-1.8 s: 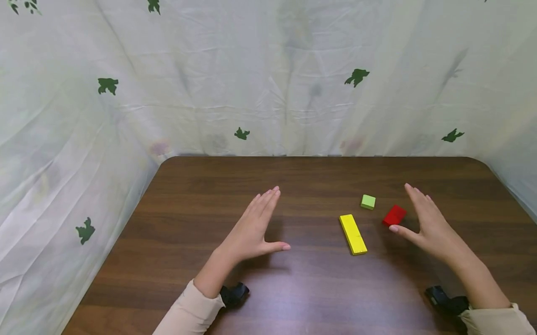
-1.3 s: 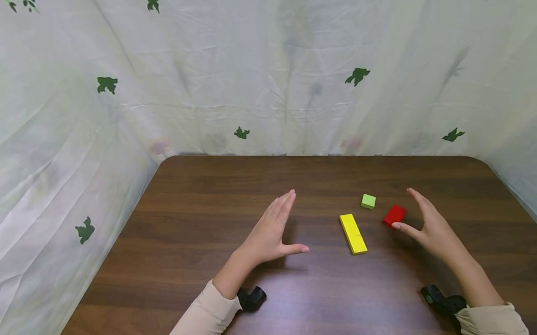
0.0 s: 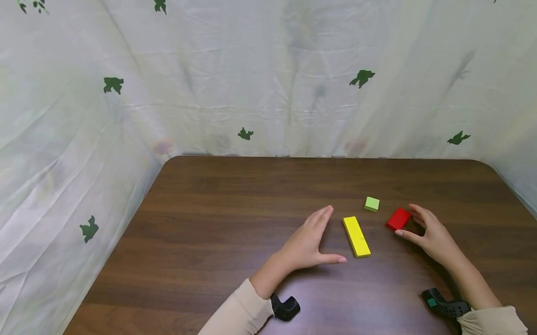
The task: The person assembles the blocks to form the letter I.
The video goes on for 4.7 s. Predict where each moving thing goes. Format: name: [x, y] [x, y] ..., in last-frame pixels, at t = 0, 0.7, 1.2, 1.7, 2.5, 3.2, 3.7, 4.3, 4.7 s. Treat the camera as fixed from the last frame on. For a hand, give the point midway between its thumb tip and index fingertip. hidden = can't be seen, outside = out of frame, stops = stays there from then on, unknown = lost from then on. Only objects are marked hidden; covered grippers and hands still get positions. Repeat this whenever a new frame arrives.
long yellow block: [357, 236] [357, 236] [357, 236] [357, 237] [355, 233] [338, 231] [326, 229] [321, 232] [321, 233]
left hand: [331, 232] [341, 235] [346, 236] [345, 235] [344, 234] [328, 232] [316, 230] [310, 232] [309, 233]

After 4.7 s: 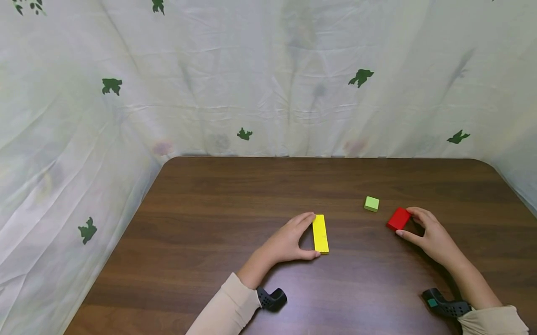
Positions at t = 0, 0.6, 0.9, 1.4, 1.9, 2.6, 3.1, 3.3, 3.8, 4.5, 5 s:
red rectangular block: [398, 219] [397, 217] [390, 218] [377, 222] [364, 229] [347, 244] [337, 257] [334, 260] [331, 268] [326, 273] [324, 270]
right hand: [395, 220] [392, 218] [383, 220] [371, 224] [358, 232] [341, 246] [330, 258] [327, 262] [323, 268] [320, 275] [319, 272]

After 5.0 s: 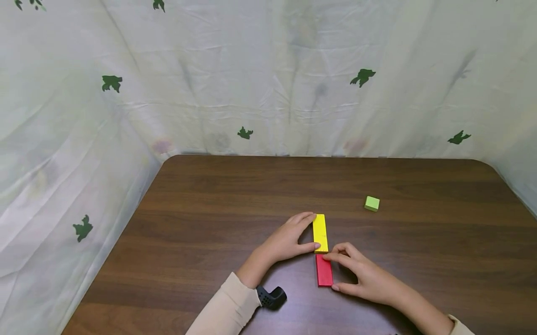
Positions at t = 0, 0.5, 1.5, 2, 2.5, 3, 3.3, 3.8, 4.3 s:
right hand: [319, 272] [319, 270] [319, 270] [319, 269] [319, 270] [323, 259] [332, 243] [351, 218] [363, 202]

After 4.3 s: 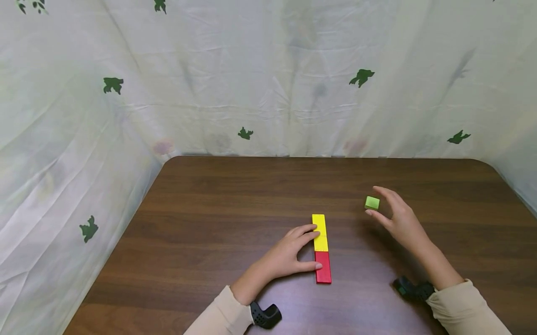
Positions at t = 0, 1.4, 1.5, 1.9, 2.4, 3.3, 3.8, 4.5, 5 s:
small light green block: [372, 203] [372, 202] [372, 201] [366, 197] [355, 191] [333, 192] [326, 197] [319, 202] [319, 204]
right hand: [363, 201] [367, 203] [366, 203] [362, 198] [350, 194] [327, 194] [320, 198] [313, 203] [313, 205]

